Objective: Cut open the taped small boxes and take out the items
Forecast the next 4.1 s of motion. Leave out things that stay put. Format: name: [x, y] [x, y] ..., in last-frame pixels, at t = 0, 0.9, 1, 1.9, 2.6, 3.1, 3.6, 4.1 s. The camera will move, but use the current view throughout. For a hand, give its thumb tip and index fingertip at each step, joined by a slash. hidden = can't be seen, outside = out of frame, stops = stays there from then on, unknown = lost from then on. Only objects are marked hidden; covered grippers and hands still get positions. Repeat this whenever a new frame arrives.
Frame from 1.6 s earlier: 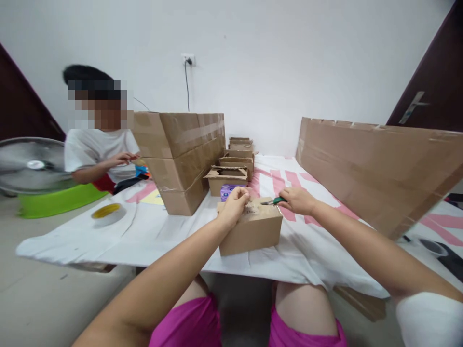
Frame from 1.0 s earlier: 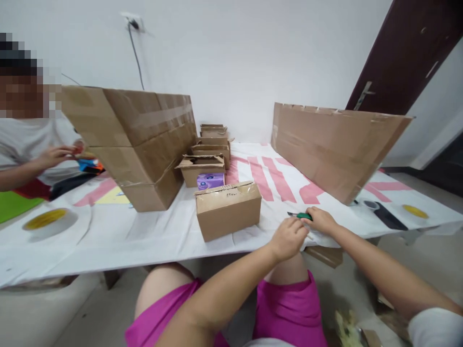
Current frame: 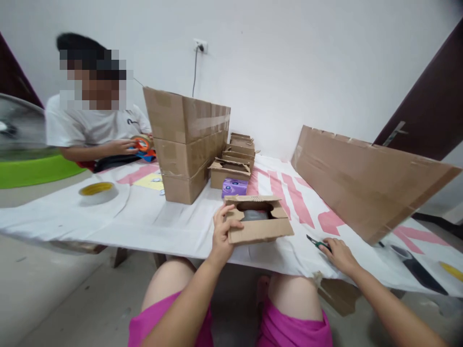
small cardboard box with printed mark: [258, 221] [252, 219] [254, 220] [244, 208] [235, 203] stops
green utility knife: [322, 247] [331, 254] stops
pink and blue wet wipes pack: [255, 215] hidden hidden [285, 192] [271, 245] stops
left hand: [239, 224]/[241, 225] [241, 241]/[221, 205] [240, 243]/[222, 205] [227, 232]/[212, 201] [218, 226]/[214, 222] [256, 241]/[249, 224] [257, 243]/[254, 229] [261, 251]/[253, 227]
right hand: [321, 244]/[322, 242] [251, 218]/[247, 210] unknown

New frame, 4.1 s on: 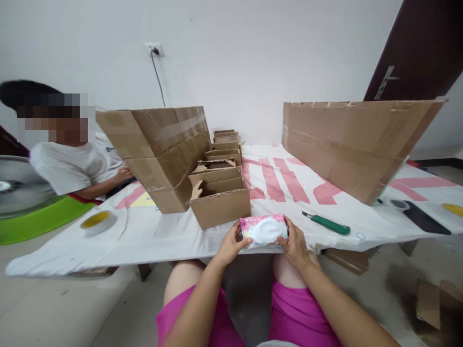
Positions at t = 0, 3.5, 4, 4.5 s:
small cardboard box with printed mark: [221, 200] hidden hidden [214, 223]
pink and blue wet wipes pack: [263, 231] [249, 249] [247, 246] [249, 243]
right hand: [278, 237]/[285, 217] [263, 238]/[259, 227] [263, 235]/[259, 225] [262, 234]/[260, 223]

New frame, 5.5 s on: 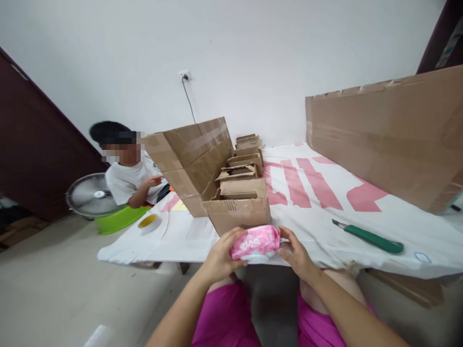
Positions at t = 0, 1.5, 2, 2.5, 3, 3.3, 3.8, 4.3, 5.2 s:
pink and blue wet wipes pack: [255, 243] [240, 220] [240, 219] [239, 220] [238, 219] [236, 216] [236, 215] [236, 211] [236, 210]
left hand: [246, 259]/[246, 232] [235, 225]/[238, 213] [236, 213]/[236, 210] [244, 220]/[241, 214] [250, 227]/[245, 213] [245, 222]/[244, 211] [246, 224]/[244, 209] [244, 219]/[244, 204] [245, 218]/[242, 204]
right hand: [280, 249]/[280, 229] [276, 251]/[274, 246] [274, 255]/[271, 249] [274, 256]/[271, 251] [273, 256]/[270, 253] [273, 256]/[270, 253] stops

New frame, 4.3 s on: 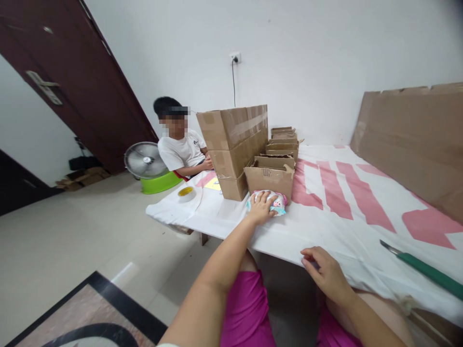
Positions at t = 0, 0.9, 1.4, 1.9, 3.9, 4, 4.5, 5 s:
green utility knife: [426, 269] [426, 269] [426, 269] [426, 269] [426, 269] [426, 269] [448, 257] [461, 262]
right hand: [305, 259]/[302, 255] [305, 260]/[302, 257] [306, 260]/[302, 258] [335, 274]/[329, 261] outside outside outside/[462, 263] [444, 280]/[436, 269]

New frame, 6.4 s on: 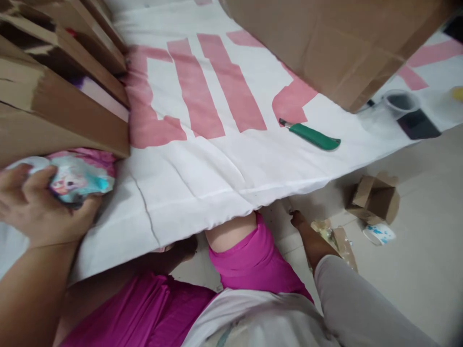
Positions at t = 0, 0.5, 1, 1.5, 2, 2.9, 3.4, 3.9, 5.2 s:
pink and blue wet wipes pack: [60, 178] [64, 176] [65, 177] [52, 185] [48, 187] stops
small blue-edged label sticker: hidden hidden [265, 232] [73, 180] [85, 191] [69, 199] hidden hidden hidden
right hand: [284, 211]/[285, 206] [281, 208]/[281, 205] [264, 235]/[264, 233] [76, 189]/[70, 182] [81, 194]/[69, 188] [78, 199]/[75, 189] [88, 198]/[85, 192] [88, 196]/[87, 189] [74, 199]/[85, 203]

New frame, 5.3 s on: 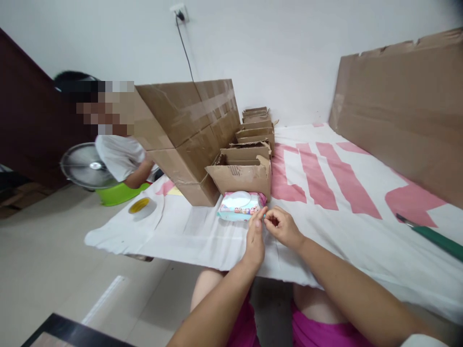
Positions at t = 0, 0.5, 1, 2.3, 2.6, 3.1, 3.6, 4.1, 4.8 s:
green utility knife: [435, 238] [435, 238] [435, 238] [435, 238] [435, 238] [427, 237] [418, 207] [278, 232] [303, 236]
small cardboard box with glossy tape: hidden [99, 187] [99, 187] [217, 252] [275, 256] [299, 265] [291, 264] [305, 276] [305, 263]
left hand: [258, 220]/[265, 209] [247, 220]/[255, 215] [253, 219]/[257, 216] [179, 239]/[181, 230] [233, 245]/[230, 229] [269, 263]/[271, 252] stops
right hand: [265, 220]/[267, 224] [277, 260]/[276, 262] [279, 263]/[281, 254] [272, 230]/[269, 229] [288, 221]/[289, 223] [431, 246]/[424, 232] [422, 212]/[405, 199] [292, 233]/[287, 228] [319, 236]/[316, 234]

